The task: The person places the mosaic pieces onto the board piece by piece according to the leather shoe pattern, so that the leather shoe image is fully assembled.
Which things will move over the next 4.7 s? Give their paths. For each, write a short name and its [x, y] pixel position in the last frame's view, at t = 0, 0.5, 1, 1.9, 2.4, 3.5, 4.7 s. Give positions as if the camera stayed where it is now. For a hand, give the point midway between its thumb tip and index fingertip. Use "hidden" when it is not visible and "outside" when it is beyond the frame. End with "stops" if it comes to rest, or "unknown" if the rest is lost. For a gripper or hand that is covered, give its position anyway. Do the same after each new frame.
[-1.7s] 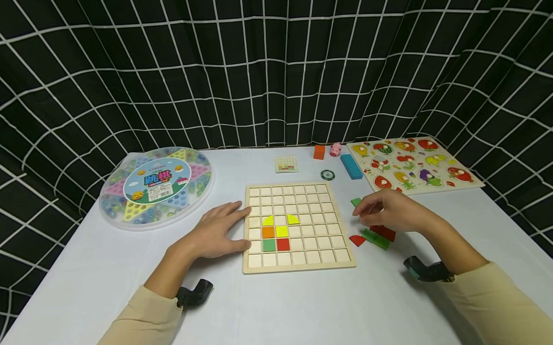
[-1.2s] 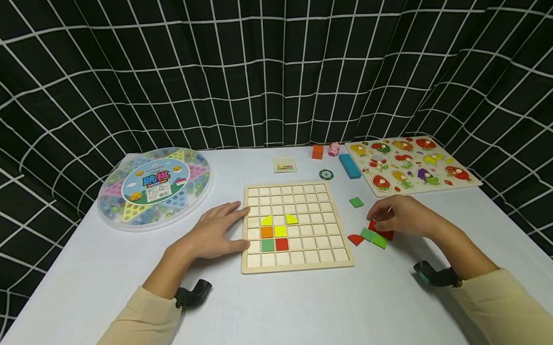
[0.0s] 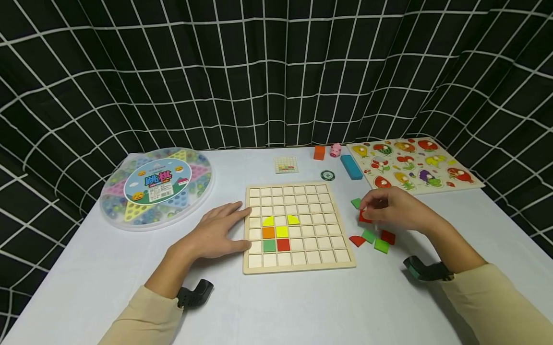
red square tile: [365, 218] [338, 215] [312, 224] [297, 245] stops
right hand: [365, 214] [339, 210] [314, 221] [300, 243] [303, 241] [368, 237] [380, 249]

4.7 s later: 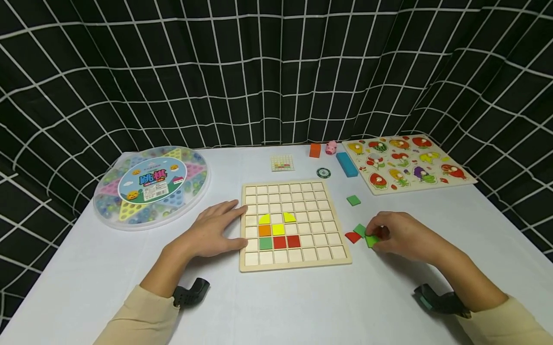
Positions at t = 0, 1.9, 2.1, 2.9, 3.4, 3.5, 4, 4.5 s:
light green square tile: [373, 241] [308, 241] stops
right hand: [375, 245] [309, 236] [309, 237] [327, 226] [348, 227] [354, 227] [365, 230] [363, 229]

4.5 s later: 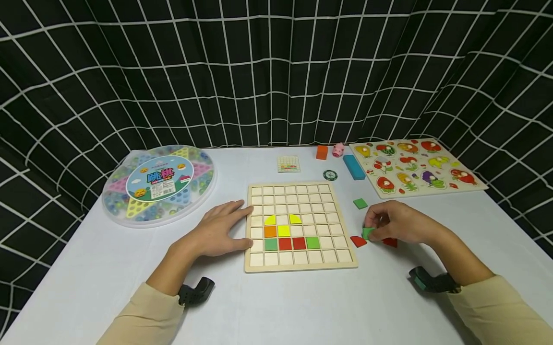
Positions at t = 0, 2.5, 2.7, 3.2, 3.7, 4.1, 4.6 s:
green square tile: [367, 233] [327, 242] stops
right hand: [370, 233] [329, 241] [332, 235] [355, 218] [368, 206] [362, 203] [363, 204]

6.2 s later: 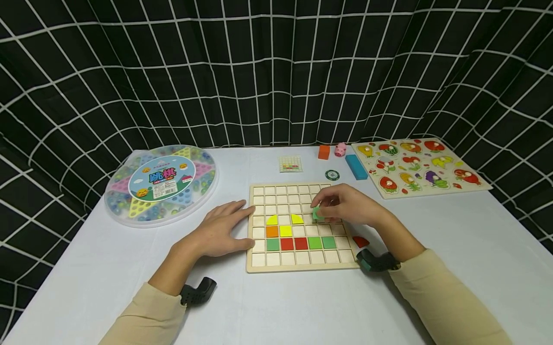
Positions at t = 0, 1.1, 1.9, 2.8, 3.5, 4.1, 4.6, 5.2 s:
green square tile: [317, 214] [299, 232] stops
red square tile: [393, 240] [393, 240] [393, 240] [393, 240] [393, 239] [390, 238] [372, 221] [341, 217]
right hand: [320, 212] [300, 228] [317, 222] [367, 227] [395, 239] [392, 240] [373, 217] [342, 213]

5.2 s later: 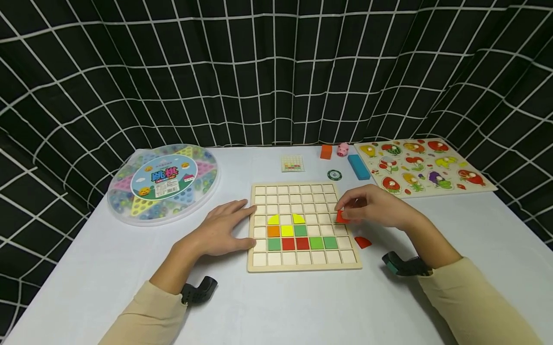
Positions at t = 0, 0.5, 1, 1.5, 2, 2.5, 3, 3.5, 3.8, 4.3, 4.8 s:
red square tile: [343, 218] [317, 224] [314, 229] stops
red quarter-circle tile: [363, 242] [363, 242] [363, 242] [363, 242] [363, 242] [363, 242] [362, 242] [362, 241] [362, 242] [358, 238] [345, 224]
right hand: [344, 213] [319, 220] [317, 227] [317, 227] [335, 225] [354, 229] [365, 242] [365, 244] [365, 245] [361, 240] [347, 222]

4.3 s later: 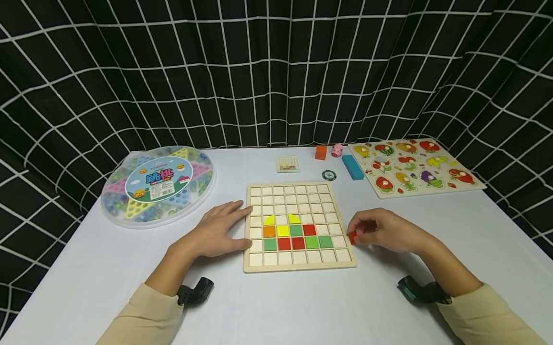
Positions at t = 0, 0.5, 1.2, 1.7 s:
red quarter-circle tile: [353, 237] [340, 223] [323, 226] hidden
right hand: [356, 238] [342, 221] [324, 222] unknown

